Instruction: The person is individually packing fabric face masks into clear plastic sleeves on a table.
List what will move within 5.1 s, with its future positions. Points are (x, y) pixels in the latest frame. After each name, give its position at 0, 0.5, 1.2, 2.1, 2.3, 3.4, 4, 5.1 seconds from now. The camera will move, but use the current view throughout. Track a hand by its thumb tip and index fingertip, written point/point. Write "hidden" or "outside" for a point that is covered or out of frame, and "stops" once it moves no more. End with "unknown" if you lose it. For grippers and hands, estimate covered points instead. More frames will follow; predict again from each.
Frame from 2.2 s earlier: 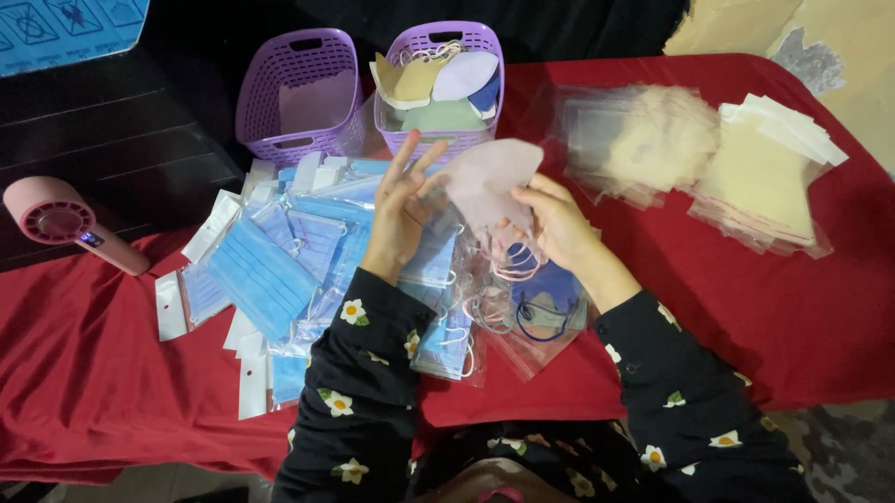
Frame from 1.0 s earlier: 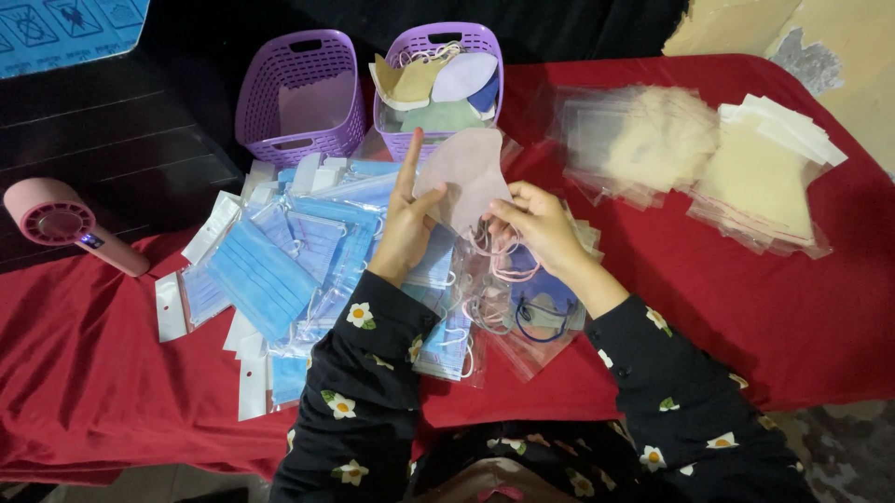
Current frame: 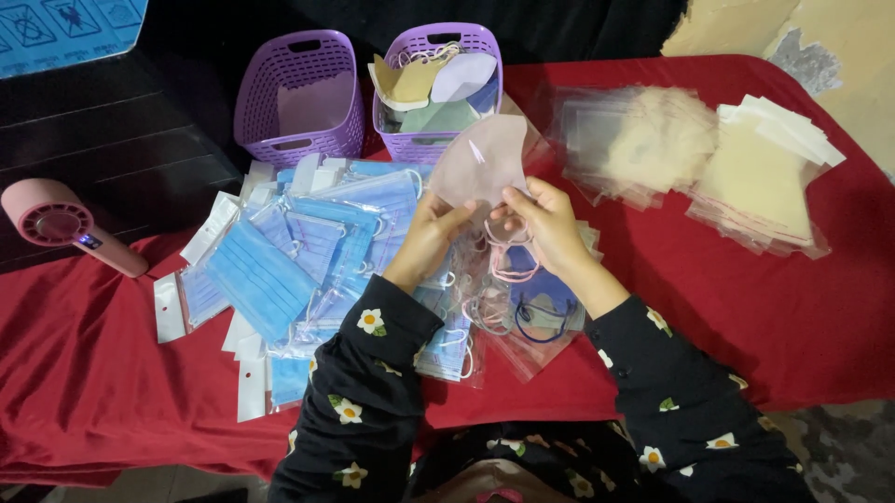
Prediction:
dusty pink fabric mask: (481, 162) (480, 160) (472, 167) (508, 188) (553, 247) stops
clear plastic sleeve: (478, 158) (486, 165) (481, 171) (497, 193) (528, 245) (528, 245) (528, 245) hidden
tan fabric mask: (407, 81) (407, 81) (407, 81) (407, 81) (407, 81) (401, 72) (391, 70) (496, 238)
clear plastic sleeve: hidden hidden hidden hidden hidden hidden (617, 149) (506, 187)
left hand: (478, 202)/(468, 164) (485, 198)/(480, 175) (489, 205)/(483, 183) (479, 206)/(436, 150) (491, 204)/(468, 146) (445, 84)/(424, 102) (436, 94)/(408, 81) (431, 169)/(430, 156)
right hand: (503, 188)/(503, 189) (506, 185)/(503, 181) (499, 191)/(495, 190) (603, 135)/(595, 131) (609, 160)/(614, 148) (598, 174)/(607, 162) (601, 176)/(609, 162) (553, 160)/(540, 162)

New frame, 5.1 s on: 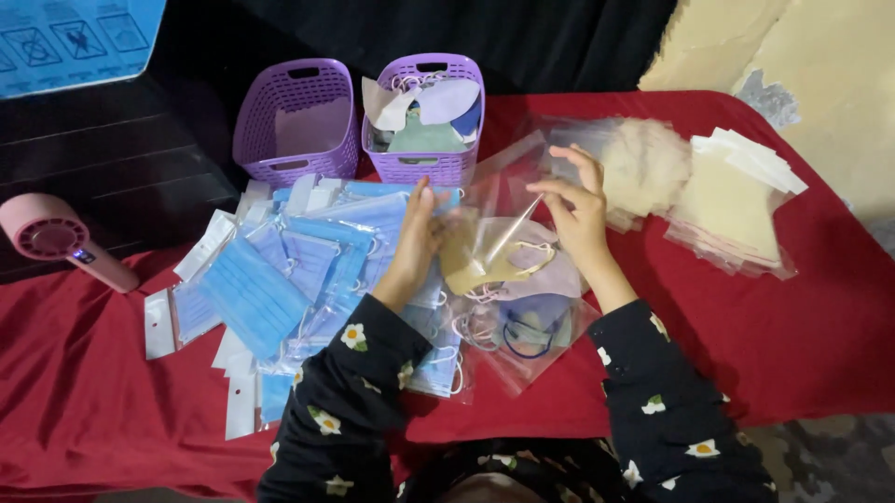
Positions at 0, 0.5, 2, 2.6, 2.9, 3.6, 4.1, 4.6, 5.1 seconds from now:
tan fabric mask: (487, 253) (487, 253) (484, 278) (483, 288) (472, 258) (479, 237) (489, 226) (494, 221) (490, 215)
clear plastic sleeve: (496, 210) (480, 194) (447, 204) (442, 206) (448, 206) (452, 204) (463, 201) (473, 198) (480, 194)
left hand: (425, 191)/(423, 179) (461, 215)/(422, 167) (424, 194)/(417, 190) (414, 189)/(407, 187) (426, 192)/(420, 189) (428, 194)/(420, 189) (429, 193)/(434, 183) (441, 197)/(449, 187) (450, 203)/(459, 195)
right hand: (541, 185)/(529, 186) (545, 182)/(534, 171) (490, 260)/(488, 210) (484, 264)/(483, 252) (486, 233)/(490, 227) (499, 212)/(499, 214) (514, 201)/(517, 201) (520, 196)/(527, 196) (516, 196)/(520, 198)

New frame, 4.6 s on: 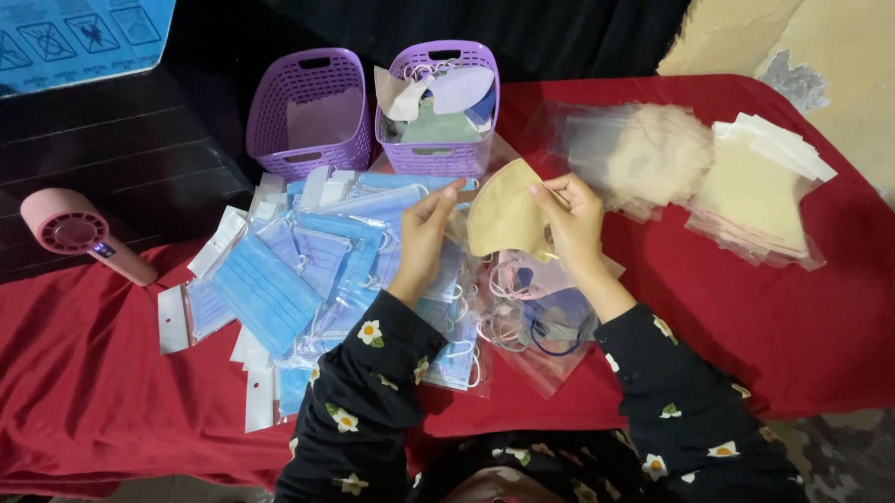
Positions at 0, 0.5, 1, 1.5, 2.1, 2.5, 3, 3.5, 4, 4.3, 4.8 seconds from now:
tan fabric mask: (506, 212) (502, 205) (508, 204) (487, 206) (483, 194) (480, 197) (482, 190) (490, 183) (486, 186) (491, 187) (494, 187)
left hand: (453, 188)/(460, 178) (462, 194)/(470, 185) (470, 202)/(472, 194) (471, 205)/(447, 163) (493, 208)/(472, 185) (488, 213)/(441, 152) (478, 199)/(467, 178) (497, 222)/(491, 197) (494, 209)/(484, 185) (515, 218)/(506, 206) (500, 221)/(494, 210)
right hand: (534, 186)/(540, 186) (529, 186)/(533, 189) (506, 196)/(515, 194) (500, 206)/(505, 204) (509, 200)/(531, 188) (509, 206)/(554, 163) (510, 206)/(557, 157) (527, 191)/(556, 182) (510, 192)/(515, 208) (519, 201)/(516, 197) (509, 209)/(503, 196)

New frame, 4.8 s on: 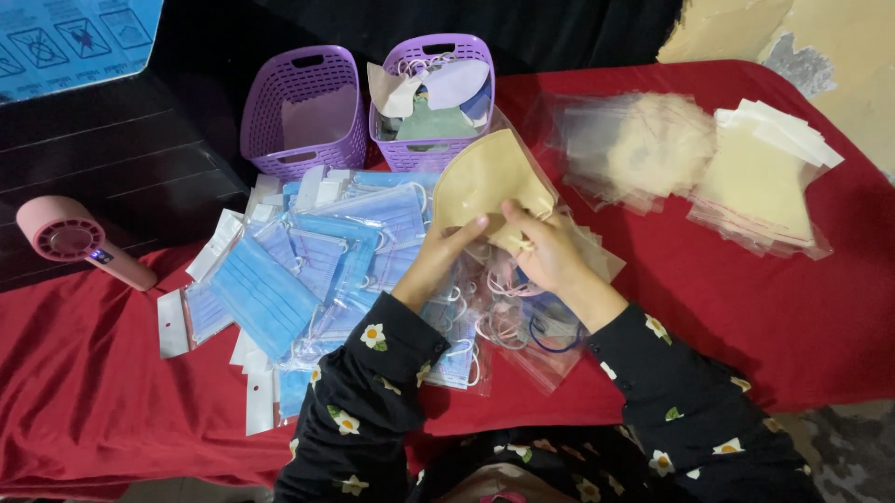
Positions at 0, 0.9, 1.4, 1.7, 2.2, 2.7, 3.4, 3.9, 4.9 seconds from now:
tan fabric mask: (489, 182) (472, 166) (512, 222) (537, 267) stops
clear plastic sleeve: (492, 182) (476, 170) (510, 224) (542, 261) (542, 261) (542, 261) (542, 261) (542, 261) hidden
lavender fabric mask: (456, 82) (456, 82) (456, 82) (456, 82) (454, 76) (454, 34) (451, 229) stops
clear plastic sleeve: hidden hidden hidden hidden hidden (589, 140) (529, 184) (492, 206) (449, 191)
left hand: (495, 216)/(490, 205) (421, 178)/(446, 175) (477, 206)/(466, 182) (481, 185)/(461, 146) (468, 97)/(444, 100) (417, 66)/(421, 27) (496, 236)/(432, 150) (476, 213)/(460, 187) (433, 188)/(414, 176)
right hand: (505, 203)/(499, 190) (507, 191)/(500, 184) (594, 147)/(588, 145) (573, 176)/(586, 157) (567, 179)/(582, 163) (570, 181)/(582, 173) (550, 200)/(546, 135) (552, 198)/(525, 140) (471, 237)/(478, 205)

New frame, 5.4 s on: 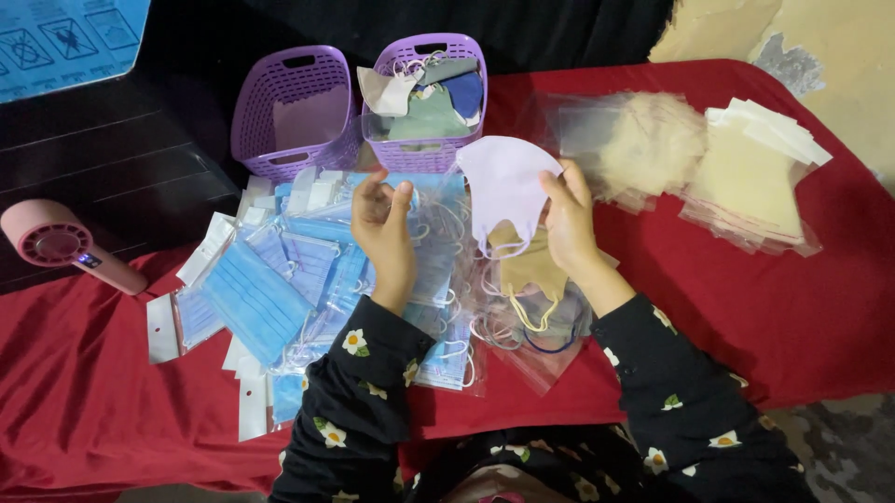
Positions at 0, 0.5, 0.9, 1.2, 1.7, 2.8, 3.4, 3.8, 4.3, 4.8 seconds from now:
lavender fabric mask: (505, 184) (487, 204) (483, 207) (476, 213) (473, 214) (466, 195) (473, 188) (472, 188) (470, 186) (453, 181)
clear plastic sleeve: (427, 189) (429, 192) (444, 189) (460, 182) (461, 186) (462, 182) (470, 182) (476, 179) (476, 182) (461, 184)
left hand: (407, 182)/(387, 174) (413, 184)/(389, 173) (432, 192)/(413, 172) (447, 198)/(419, 161) (461, 203)/(432, 160) (466, 206)/(414, 152) (470, 221)/(454, 222) (458, 198)/(447, 175) (479, 219)/(467, 204) (438, 187)/(447, 189)
right hand: (545, 170)/(545, 164) (522, 185)/(522, 182) (516, 190)/(515, 194) (506, 194)/(504, 213) (504, 194)/(500, 217) (486, 204)/(483, 214) (495, 198)/(492, 205) (496, 198)/(493, 199) (492, 197)/(488, 201) (500, 191)/(493, 187)

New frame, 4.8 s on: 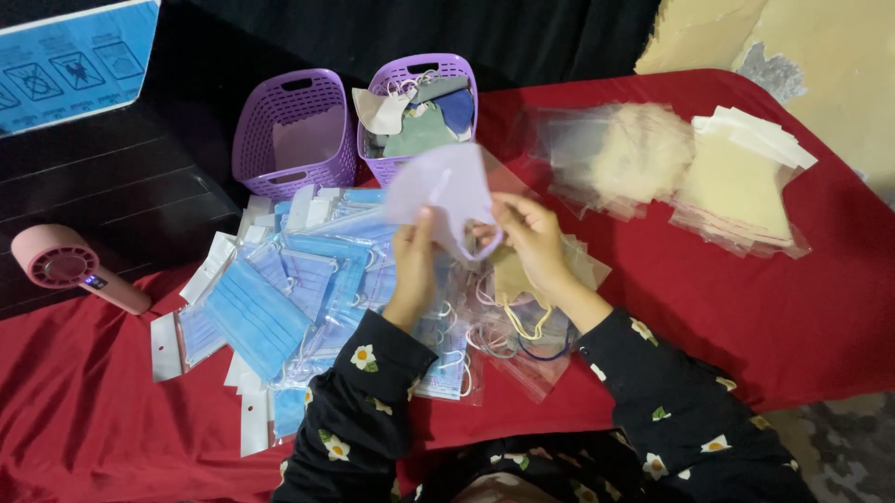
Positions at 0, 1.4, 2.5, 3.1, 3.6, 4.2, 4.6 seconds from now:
lavender fabric mask: (445, 193) (529, 250) stops
clear plastic sleeve: (456, 196) (523, 256) hidden hidden hidden hidden hidden
pale pinkish-white fabric mask: (379, 110) (389, 110) (487, 267) stops
clear plastic sleeve: hidden (581, 150) (527, 227) (463, 198) (474, 184) (485, 170) (469, 150)
left hand: (433, 199)/(442, 201) (404, 124)/(418, 114) (517, 251)/(514, 217) (457, 204)/(437, 187) (453, 200)/(426, 173) (454, 202)/(420, 173) (446, 202)/(410, 170)
right hand: (493, 201)/(486, 198) (568, 184)/(582, 170) (532, 196)/(549, 206) (497, 245)/(524, 149) (515, 191)/(507, 190) (525, 182)/(514, 177) (523, 187)/(515, 172)

